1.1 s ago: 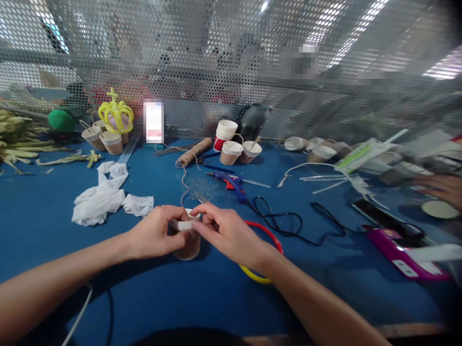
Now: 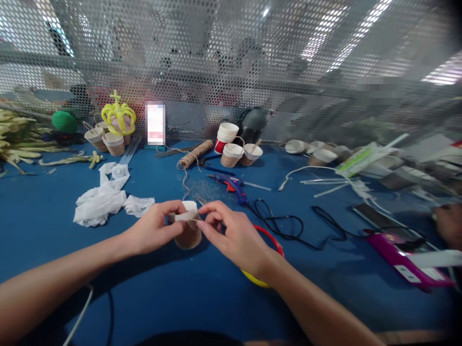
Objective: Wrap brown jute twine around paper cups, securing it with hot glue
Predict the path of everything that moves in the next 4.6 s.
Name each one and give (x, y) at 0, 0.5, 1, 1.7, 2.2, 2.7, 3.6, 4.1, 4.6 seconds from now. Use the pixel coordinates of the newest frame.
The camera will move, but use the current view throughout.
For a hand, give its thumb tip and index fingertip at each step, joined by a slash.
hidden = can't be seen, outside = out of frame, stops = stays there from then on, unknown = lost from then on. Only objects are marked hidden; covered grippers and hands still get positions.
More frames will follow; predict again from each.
twine-wrapped paper cup: (188, 227) (185, 210) stops
blue hot glue gun: (232, 183) (232, 183) (231, 183) (248, 191) (232, 221) (231, 221) (230, 221) (231, 216) (231, 216)
left hand: (184, 224)/(186, 226) (178, 211)/(178, 213) (177, 215)/(177, 216) (178, 214)/(178, 215) (179, 212)/(178, 214) (180, 212)/(178, 213) (179, 212)/(177, 215) stops
right hand: (200, 223)/(198, 217) (199, 233)/(191, 239) (233, 191)/(240, 197) (231, 203)/(232, 211) (230, 234)/(218, 234) (233, 236)/(219, 233) (231, 234)/(218, 230) (239, 230)/(216, 230) (233, 226)/(215, 227)

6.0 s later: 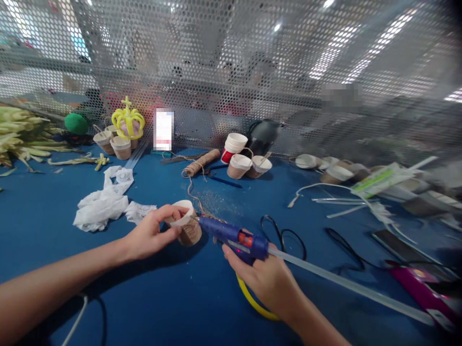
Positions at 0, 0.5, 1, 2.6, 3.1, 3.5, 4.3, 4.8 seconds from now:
blue hot glue gun: (238, 238) (238, 237) (234, 245) hidden (237, 235) (236, 231) (253, 204) (239, 191)

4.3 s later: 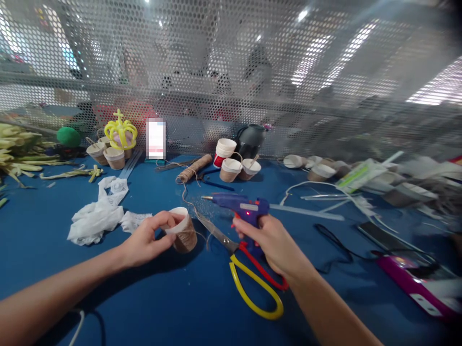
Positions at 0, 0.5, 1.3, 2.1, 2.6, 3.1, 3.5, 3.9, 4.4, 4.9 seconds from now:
twine-wrapped paper cup: (183, 231) (181, 234) (179, 254) (181, 266) (179, 280) (176, 277) (185, 255) (186, 247) (184, 246) (182, 244)
blue hot glue gun: (243, 207) (231, 194) (230, 203) stops
left hand: (175, 235)/(172, 238) (175, 236)/(171, 238) (178, 249)/(173, 251) (178, 257)/(170, 256) (171, 265)/(166, 261) (171, 256)/(171, 255) (180, 256)/(185, 226) (172, 222)/(174, 227) (188, 255)/(184, 251) (180, 241)/(181, 247)
right hand: (233, 218)/(233, 223) (228, 195)/(230, 202) (202, 234)/(203, 243) (200, 237)/(204, 244) (198, 251)/(195, 250) (199, 260)/(199, 261) (201, 246)/(202, 249) (200, 242)/(199, 248) (192, 248)/(188, 253) (197, 247)/(191, 230)

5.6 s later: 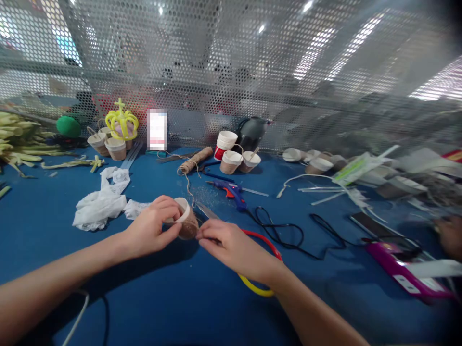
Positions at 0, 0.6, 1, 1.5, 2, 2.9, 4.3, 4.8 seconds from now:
blue hot glue gun: (232, 190) (232, 189) (242, 193) (236, 221) (229, 229) (232, 227) stops
left hand: (180, 223)/(176, 230) (180, 226)/(179, 233) (181, 225)/(184, 226) (180, 221)/(184, 221) (181, 220)/(184, 222) (180, 220)/(181, 225) stops
right hand: (201, 239)/(196, 244) (231, 196)/(232, 196) (231, 206)/(233, 213) (223, 236)/(221, 233) (219, 234)/(223, 241) (221, 235)/(228, 243) (228, 235)/(227, 234) unknown

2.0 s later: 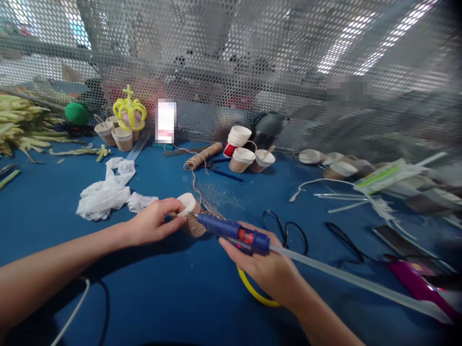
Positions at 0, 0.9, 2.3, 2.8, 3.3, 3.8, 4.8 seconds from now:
right hand: (225, 237)/(229, 244) (227, 238)/(235, 247) (235, 238)/(233, 238) unknown

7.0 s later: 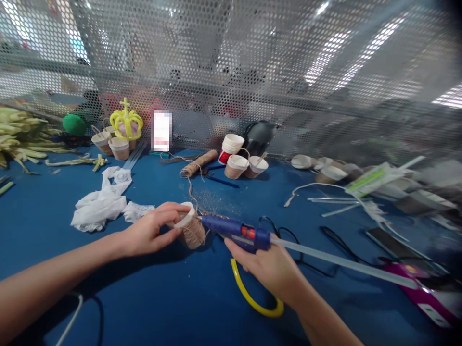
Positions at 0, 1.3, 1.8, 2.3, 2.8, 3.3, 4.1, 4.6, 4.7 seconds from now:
twine-wrapped paper cup: (191, 226) (190, 226) (190, 225) (191, 227) (190, 230) (186, 233) (190, 254) (187, 261) (186, 263)
blue hot glue gun: (239, 232) (231, 242) (239, 230) (253, 205) (238, 195) (239, 204) stops
left hand: (179, 229)/(177, 234) (180, 229)/(177, 235) (178, 229)/(176, 234) (179, 230)/(174, 235) (180, 232)/(175, 236) (179, 232)/(177, 238) (184, 247)/(181, 258) (184, 252)/(171, 257) (184, 252)/(171, 255)
right hand: (232, 240)/(228, 252) (220, 249)/(221, 245) (230, 239)/(227, 247) (240, 216)/(240, 217) (235, 196)/(236, 198) (193, 242)/(201, 250) (207, 227)/(216, 244) (206, 231)/(215, 247) (206, 231)/(214, 247)

